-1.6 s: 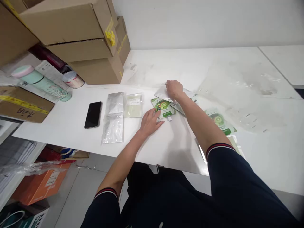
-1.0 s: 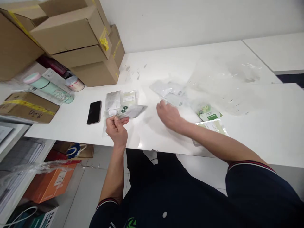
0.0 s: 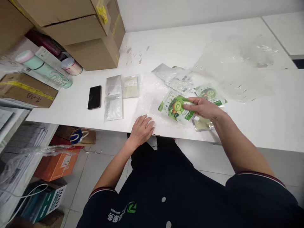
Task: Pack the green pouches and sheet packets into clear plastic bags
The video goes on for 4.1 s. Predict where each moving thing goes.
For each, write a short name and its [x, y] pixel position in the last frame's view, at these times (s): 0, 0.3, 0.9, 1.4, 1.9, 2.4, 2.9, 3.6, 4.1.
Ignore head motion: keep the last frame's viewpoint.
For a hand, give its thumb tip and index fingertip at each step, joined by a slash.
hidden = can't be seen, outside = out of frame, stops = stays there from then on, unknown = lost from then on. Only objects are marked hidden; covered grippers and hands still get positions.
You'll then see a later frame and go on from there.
green kiwi spout pouch: [178, 107] [173, 116] [171, 120] [172, 115] [172, 114] [167, 105] [169, 112] [169, 120] [164, 120]
clear plastic bag: [152, 104] [156, 101] [158, 101] [160, 105] [161, 103] [162, 105] [161, 109] [164, 110] [164, 118]
left hand: [152, 128]/[155, 124] [156, 125]/[157, 125] [154, 124]/[157, 125] [158, 108]/[162, 107] [156, 114]/[166, 107] [150, 100]/[154, 96] [153, 115]/[160, 109] [163, 107]/[161, 99] [159, 108]/[152, 96]
right hand: [182, 107]/[179, 107] [176, 114]/[175, 107] [186, 124]/[170, 118] [177, 107]/[175, 104] [182, 122]/[172, 110] [175, 101]/[175, 96] [167, 107]/[166, 98] [167, 103]/[168, 91] [166, 108]/[166, 104]

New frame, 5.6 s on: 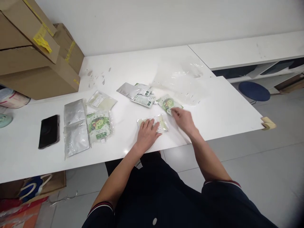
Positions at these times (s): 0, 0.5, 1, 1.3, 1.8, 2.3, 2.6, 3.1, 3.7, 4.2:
pale green sheet packet: [153, 125] [140, 110] [136, 126] [123, 123] [108, 135] [144, 137] [147, 137] [151, 138] [143, 123] [141, 124]
clear plastic bag: [181, 89] [176, 84] [167, 90] [168, 84] [144, 125] [148, 123] [147, 123] [147, 126] [143, 119] [139, 118]
left hand: [161, 134]/[160, 123] [144, 113]/[145, 106] [132, 129]/[138, 123] [120, 131]/[122, 124] [110, 140]/[112, 127] [142, 143]/[148, 134] [153, 150]/[149, 133] [147, 149]/[147, 138] [134, 122]/[127, 114] [132, 126]/[132, 121]
right hand: [172, 110]/[169, 108] [189, 85]/[187, 86] [186, 88]/[181, 93] [210, 50]/[198, 50] [147, 147]/[142, 148] [163, 147]/[157, 146] [171, 139]/[164, 139] [168, 139]/[160, 135] [153, 113]/[159, 119] [158, 127]/[150, 122]

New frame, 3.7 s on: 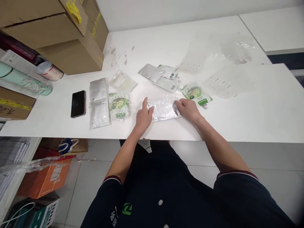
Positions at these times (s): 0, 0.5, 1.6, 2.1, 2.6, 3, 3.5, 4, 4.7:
pale green sheet packet: [163, 109] [162, 110] [153, 104] [158, 103] [161, 118] [161, 117] [158, 118] [159, 118] [152, 116]
clear plastic bag: [164, 104] [160, 103] [153, 103] [158, 102] [161, 113] [161, 112] [158, 114] [159, 115] [152, 115]
left hand: [153, 107]/[147, 98] [150, 111]/[150, 106] [145, 107]/[137, 101] [149, 97]/[145, 94] [155, 108]/[149, 113] [152, 108]/[147, 112] [152, 104]/[152, 97] [153, 104]/[151, 98] [146, 104]/[147, 95]
right hand: [175, 101]/[180, 108] [178, 116]/[170, 110] [166, 94]/[168, 97] [166, 96]/[171, 90] [176, 97]/[180, 99] [168, 102]/[173, 93] [166, 101]/[162, 97] [164, 103]/[163, 97] [149, 99]/[148, 98]

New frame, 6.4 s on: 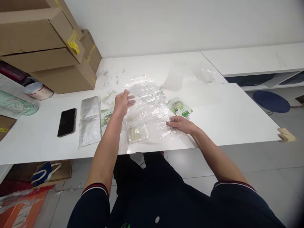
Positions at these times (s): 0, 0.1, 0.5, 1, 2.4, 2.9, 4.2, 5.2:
green kiwi spout pouch: [180, 108] [180, 108] [178, 107] [180, 107] [158, 129] [165, 132] [158, 123] [168, 134]
clear plastic bag: [148, 108] [151, 110] [158, 117] [159, 118] [159, 117] [161, 119] [154, 118] [163, 125]
left hand: [128, 87]/[131, 93] [135, 93]/[131, 92] [152, 140]/[153, 132] [150, 136]/[155, 135] [156, 138]/[157, 140] [154, 139]/[152, 142] [143, 123]/[141, 115] [163, 148]/[160, 132]
right hand: [165, 125]/[174, 127] [166, 121]/[174, 126] [188, 118]/[185, 111] [189, 115]/[188, 112] [162, 137]/[151, 122] [171, 144]/[161, 129] [158, 112]/[163, 117] [185, 134]/[173, 131]

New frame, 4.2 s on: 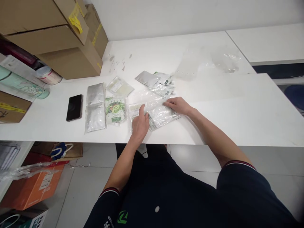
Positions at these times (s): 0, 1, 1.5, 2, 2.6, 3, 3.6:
green kiwi spout pouch: [162, 115] [173, 127] [176, 119] [175, 117] [173, 123] stops
clear plastic bag: [159, 109] [169, 117] [181, 117] [175, 116] [175, 120] [176, 119] [174, 121]
left hand: [147, 114]/[145, 105] [165, 140]/[164, 124] [169, 123]/[165, 121] [169, 114]/[161, 106] [181, 112]/[172, 111] [173, 108]/[175, 98] [175, 107]/[173, 97]
right hand: [164, 103]/[169, 108] [191, 129]/[178, 125] [195, 116]/[193, 117] [189, 112]/[192, 106] [184, 112]/[182, 106] [196, 109]/[198, 102] [182, 109]/[181, 101]

